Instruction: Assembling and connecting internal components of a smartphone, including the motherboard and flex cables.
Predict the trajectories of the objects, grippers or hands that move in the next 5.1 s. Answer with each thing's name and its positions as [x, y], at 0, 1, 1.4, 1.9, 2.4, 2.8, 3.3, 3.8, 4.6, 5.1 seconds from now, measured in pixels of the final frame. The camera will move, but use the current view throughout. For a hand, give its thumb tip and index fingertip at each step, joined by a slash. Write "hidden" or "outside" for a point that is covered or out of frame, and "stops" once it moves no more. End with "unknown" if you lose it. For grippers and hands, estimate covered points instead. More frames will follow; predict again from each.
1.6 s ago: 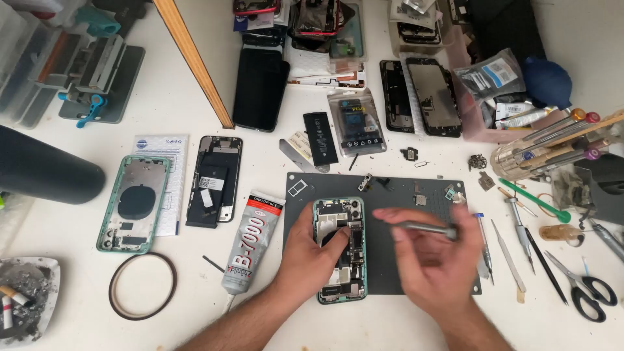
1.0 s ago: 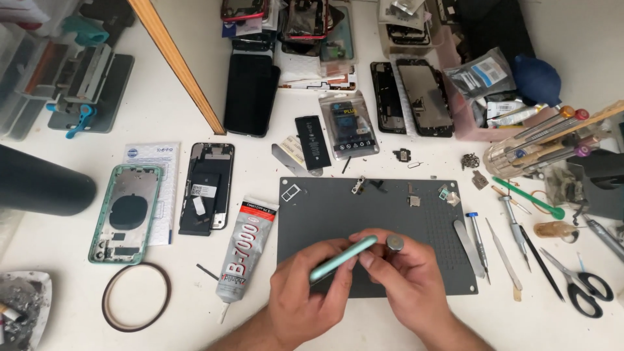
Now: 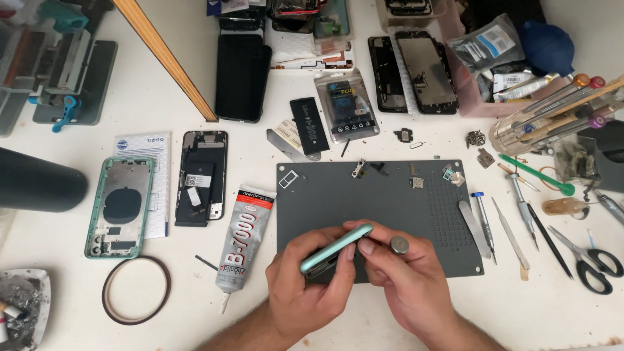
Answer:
open mint-green phone with motherboard: [335, 253] [340, 257] [334, 242] [342, 222] [370, 219] stops
silver precision screwdriver: [399, 246] [395, 245] [396, 234] [371, 225] [391, 209] [412, 191] [417, 178] [406, 192] [381, 199] [382, 205]
left hand: [350, 249]/[331, 243] [349, 248]/[335, 250] [349, 237]/[329, 225] [323, 215]/[328, 190] [358, 236]/[315, 171] [352, 250]/[330, 189] [362, 247]/[334, 189] [369, 247]/[339, 188] [368, 248]/[353, 200] [368, 249]/[355, 202]
right hand: [365, 246]/[348, 226] [364, 244]/[347, 233] [361, 236]/[345, 216] [330, 274]/[359, 209] [388, 255]/[382, 194] [392, 218]/[383, 177] [394, 189]/[401, 167] [380, 201]/[402, 167] [367, 206]/[375, 182] [382, 210]/[369, 193]

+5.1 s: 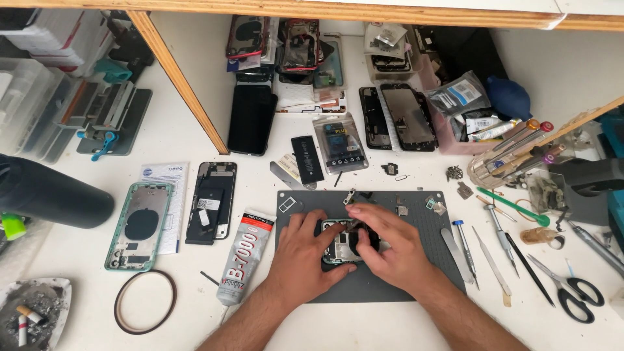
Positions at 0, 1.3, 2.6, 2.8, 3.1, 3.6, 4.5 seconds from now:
silver precision screwdriver: [355, 220] [441, 212] [462, 225] stops
left hand: [354, 268]/[343, 225] [353, 266]/[341, 222] [357, 275]/[338, 218] [363, 281]/[342, 221] [368, 283]/[344, 223] stops
right hand: [362, 230]/[350, 214] [436, 222]/[432, 215] [350, 245]/[346, 228] [353, 245]/[351, 232] [355, 245]/[355, 235] [355, 239]/[356, 230] [361, 241]/[354, 233]

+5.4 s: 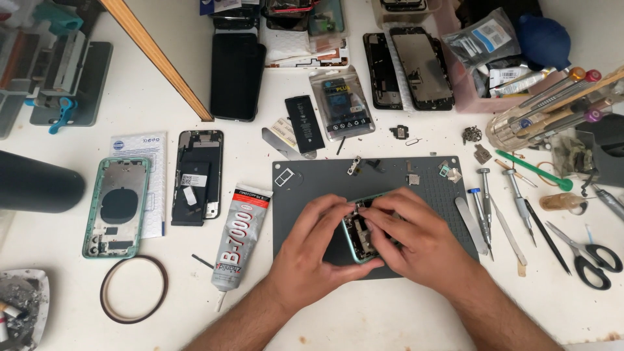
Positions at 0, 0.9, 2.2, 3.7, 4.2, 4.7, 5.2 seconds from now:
silver precision screwdriver: [487, 198] [487, 198] [487, 198] [464, 187] [470, 187] stops
left hand: [381, 262]/[351, 209] [346, 255]/[337, 208] [346, 252]/[336, 211] stops
right hand: [368, 223]/[362, 213] [459, 193]/[448, 172] [492, 205]/[492, 213] [447, 210]/[478, 168] [452, 206]/[488, 169] stops

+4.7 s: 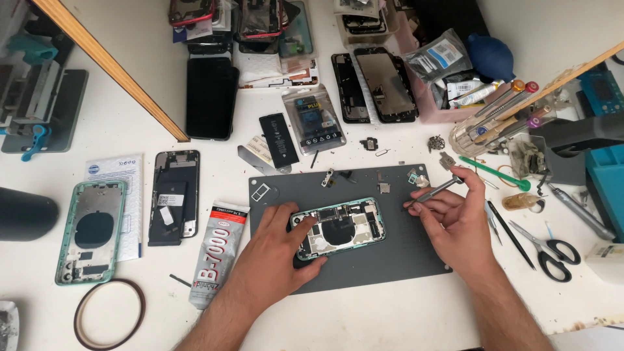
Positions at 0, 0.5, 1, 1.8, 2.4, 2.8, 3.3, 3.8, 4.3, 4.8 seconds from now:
right hand: [419, 210]/[448, 175] [422, 211]/[449, 176] [420, 213]/[447, 177] [418, 212]/[440, 177] [417, 212]/[441, 177] [420, 200]/[458, 162] [417, 202]/[452, 162] [417, 204]/[449, 166] [415, 208]/[446, 170] [414, 209]/[445, 173]

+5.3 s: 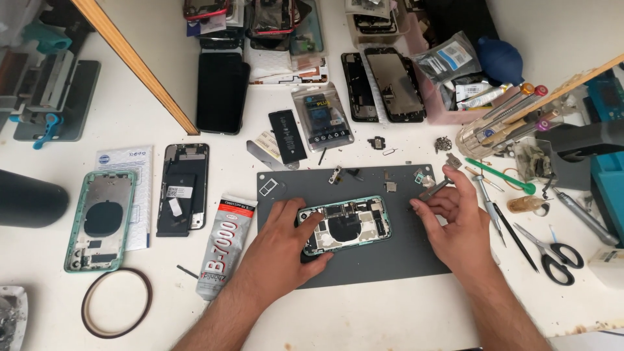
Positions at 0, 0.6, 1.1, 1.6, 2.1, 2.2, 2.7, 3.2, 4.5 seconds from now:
silver precision screwdriver: [432, 191] [432, 190] [360, 199] [336, 206] [331, 207] [330, 208] [325, 210] [326, 214] [329, 214]
right hand: [417, 205]/[446, 170] [416, 205]/[447, 170] [347, 218]/[367, 177] [331, 219]/[342, 189] [329, 218]/[336, 191] [328, 218]/[332, 194] [329, 223]/[326, 205] [334, 219]/[328, 210] [328, 222]/[332, 204]

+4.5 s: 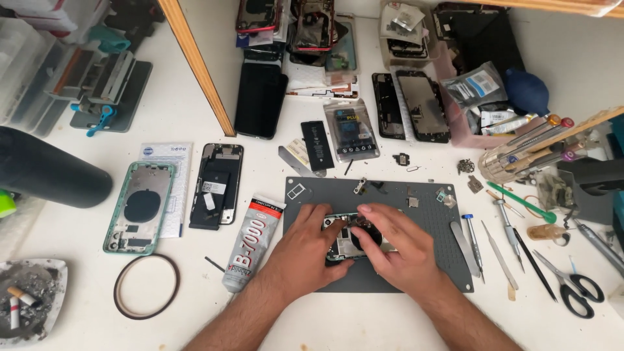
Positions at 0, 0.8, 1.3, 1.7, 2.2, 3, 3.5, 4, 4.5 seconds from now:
open mint-green phone with motherboard: [364, 236] [369, 235] [380, 250] [381, 249] [367, 239] [369, 236] [371, 209] [374, 237] [367, 237]
silver precision screwdriver: [359, 220] [423, 201] [395, 258] [396, 261] [422, 237] [386, 227] [407, 223] [430, 219] [421, 230]
left hand: [350, 263]/[341, 223] [347, 266]/[344, 208] [396, 284]/[363, 221] [393, 284]/[361, 221] [357, 273]/[345, 208] [352, 267]/[355, 205] [360, 213]/[370, 206] [376, 224]/[382, 217] [374, 221]/[364, 240]
right hand: [357, 228]/[364, 211] [429, 214]/[412, 189] [395, 290]/[373, 233] [385, 286]/[371, 241] [421, 245]/[405, 233] [380, 263]/[381, 207] [356, 249]/[391, 219] [402, 222]/[394, 220] [395, 228]/[388, 216]

